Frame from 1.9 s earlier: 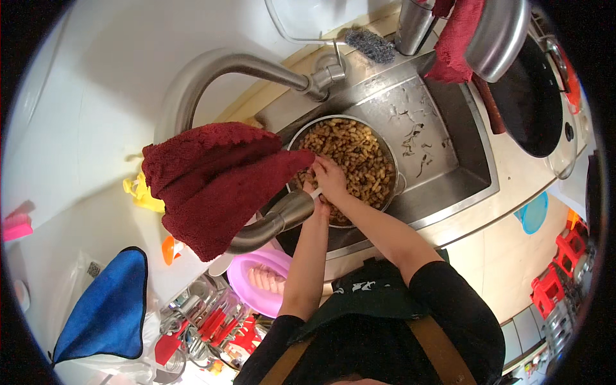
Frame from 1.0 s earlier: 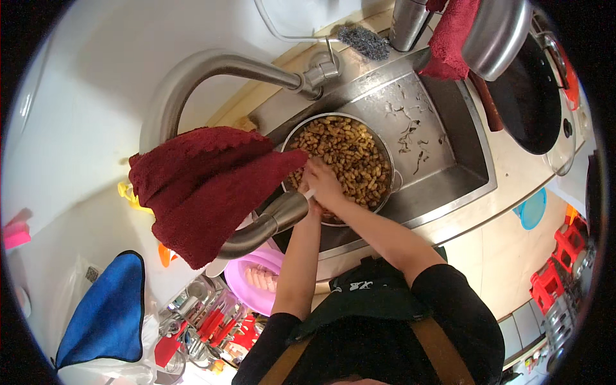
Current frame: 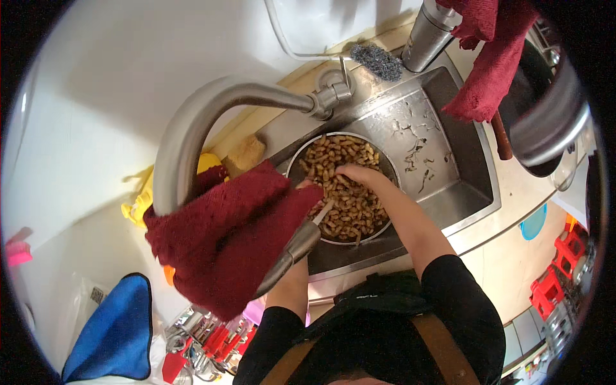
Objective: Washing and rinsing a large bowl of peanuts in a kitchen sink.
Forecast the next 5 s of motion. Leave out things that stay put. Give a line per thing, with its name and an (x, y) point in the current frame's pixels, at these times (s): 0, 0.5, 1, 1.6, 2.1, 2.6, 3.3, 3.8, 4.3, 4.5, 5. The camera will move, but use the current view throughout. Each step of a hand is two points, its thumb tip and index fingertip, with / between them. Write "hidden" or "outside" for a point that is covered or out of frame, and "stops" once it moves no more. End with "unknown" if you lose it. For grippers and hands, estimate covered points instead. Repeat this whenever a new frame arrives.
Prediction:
handful of peanuts: (329, 184) (321, 191) (325, 189) (323, 186) (328, 193) (332, 166) (329, 182) (322, 195) (331, 192) (319, 189) (327, 192)
left hand: (311, 184)/(317, 186) (299, 198)/(308, 183) (322, 189)/(327, 180) (322, 187)/(326, 177) (326, 186)/(321, 175) (306, 155)/(305, 157) (296, 181)/(308, 176) (304, 193)/(310, 190) (322, 190)/(326, 190) (317, 194)/(321, 198) (318, 196)/(320, 194)
right hand: (333, 172)/(335, 176) (330, 174)/(319, 176) (322, 191)/(323, 179) (321, 190)/(321, 176) (327, 201)/(327, 186) (354, 149)/(354, 149) (339, 163)/(327, 169) (327, 181)/(321, 182) (335, 178)/(326, 173) (328, 190)/(323, 175) (339, 195)/(339, 188)

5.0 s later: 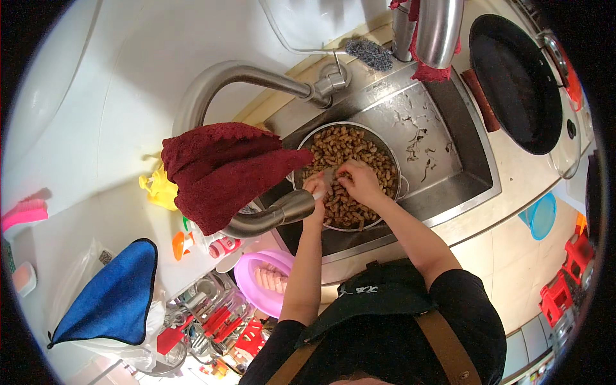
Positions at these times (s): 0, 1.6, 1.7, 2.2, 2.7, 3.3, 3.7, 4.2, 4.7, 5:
handful of peanuts: (330, 178) (333, 168) (332, 166) (313, 180) (325, 173) (330, 170) (321, 179) (320, 180) (329, 182) hidden
left hand: (322, 183)/(324, 182) (318, 153)/(314, 154) (314, 157)/(317, 161) (299, 170)/(310, 164) (314, 175)/(318, 165) (322, 173)/(325, 167) (305, 173)/(317, 170) (303, 170)/(314, 171) (316, 177)/(327, 179) (326, 180)/(330, 172)
right hand: (341, 180)/(341, 174) (336, 151)/(337, 154) (328, 147)/(329, 152) (320, 176)/(317, 173) (321, 174)/(322, 173) (328, 174)/(329, 169) (329, 167)/(331, 169) (326, 167)/(323, 170) (329, 172)/(330, 174) (339, 168)/(341, 159)

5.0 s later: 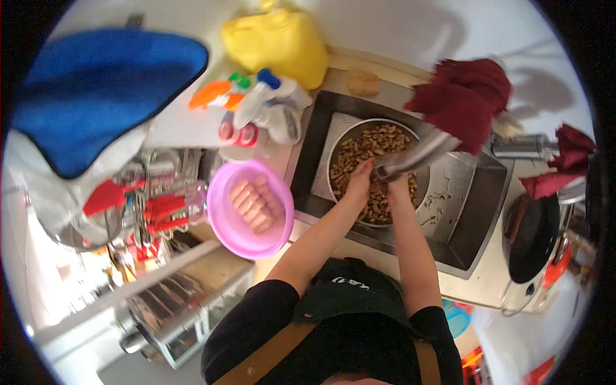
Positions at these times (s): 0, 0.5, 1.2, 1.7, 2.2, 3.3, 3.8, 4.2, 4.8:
left hand: (369, 163)/(373, 160) (375, 167)/(375, 153) (377, 173)/(382, 173) (363, 221)/(361, 216) (364, 223)/(363, 218) (353, 215)/(353, 212) (351, 217)/(350, 214) (351, 205)/(351, 200) (353, 203)/(353, 199)
right hand: (385, 164)/(388, 159) (394, 167)/(395, 156) (398, 167)/(399, 149) (387, 160)/(392, 146) (388, 159)/(390, 142) (397, 163)/(405, 149) (395, 171)/(400, 153) (395, 175)/(391, 154) (394, 173)/(397, 152)

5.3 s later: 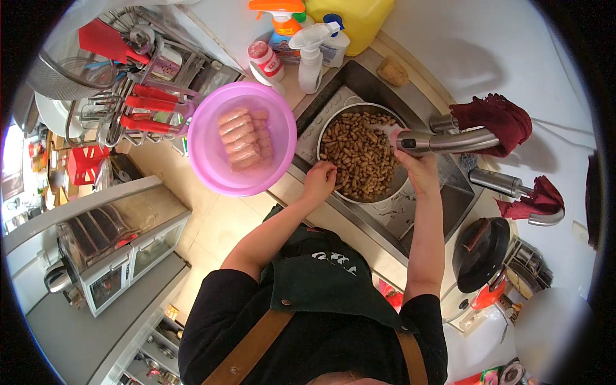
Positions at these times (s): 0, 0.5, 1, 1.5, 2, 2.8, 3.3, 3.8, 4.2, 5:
left hand: (334, 172)/(334, 169) (334, 151)/(329, 141) (336, 110)/(330, 101) (313, 123)/(311, 122) (325, 137)/(318, 129) (358, 131)/(360, 133) (338, 140)/(340, 139) (397, 133)/(397, 112) (398, 148)/(404, 126) (332, 178)/(327, 165)
right hand: (398, 154)/(404, 134) (385, 202)/(395, 203) (371, 206)/(367, 206) (390, 196)/(385, 196) (395, 173)/(401, 171) (394, 244)/(399, 244) (394, 247)/(398, 244) (394, 246)/(398, 244) (395, 242)/(398, 242) (415, 186)/(426, 178)

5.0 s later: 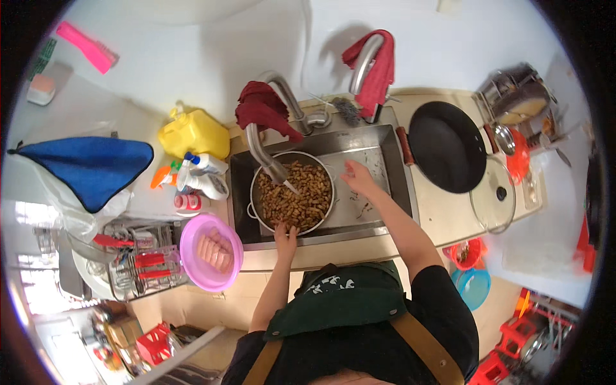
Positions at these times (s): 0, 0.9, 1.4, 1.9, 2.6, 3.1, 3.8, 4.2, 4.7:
metal colander of peanuts: (294, 193) (292, 196) (301, 189) (336, 197) (346, 212) (346, 208) (367, 210) (350, 201) (305, 195)
left hand: (292, 228)/(285, 223) (259, 219)/(251, 220) (249, 206)/(253, 207) (273, 199)/(277, 200) (279, 208)/(283, 209) (279, 204)/(284, 205) (307, 202)/(310, 199) (295, 201)/(296, 196) (260, 202)/(262, 200)
right hand: (341, 175)/(346, 161) (343, 194)/(349, 187) (348, 167)/(350, 172) (394, 171)/(393, 168) (406, 188)/(402, 185) (411, 186)/(407, 182) (435, 191)/(430, 187) (420, 179)/(415, 174) (355, 180)/(356, 181)

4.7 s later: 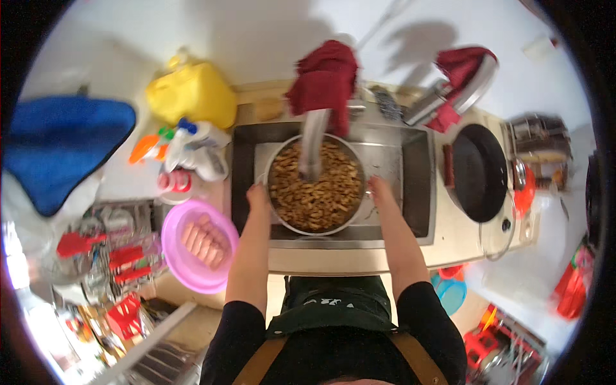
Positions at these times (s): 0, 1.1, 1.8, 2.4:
left hand: (261, 182)/(263, 179) (318, 348)/(317, 352) (336, 343)/(340, 341) (338, 333)/(342, 327)
right hand: (371, 176)/(370, 176) (384, 222)/(381, 207) (266, 314)/(254, 306) (206, 335)/(200, 333)

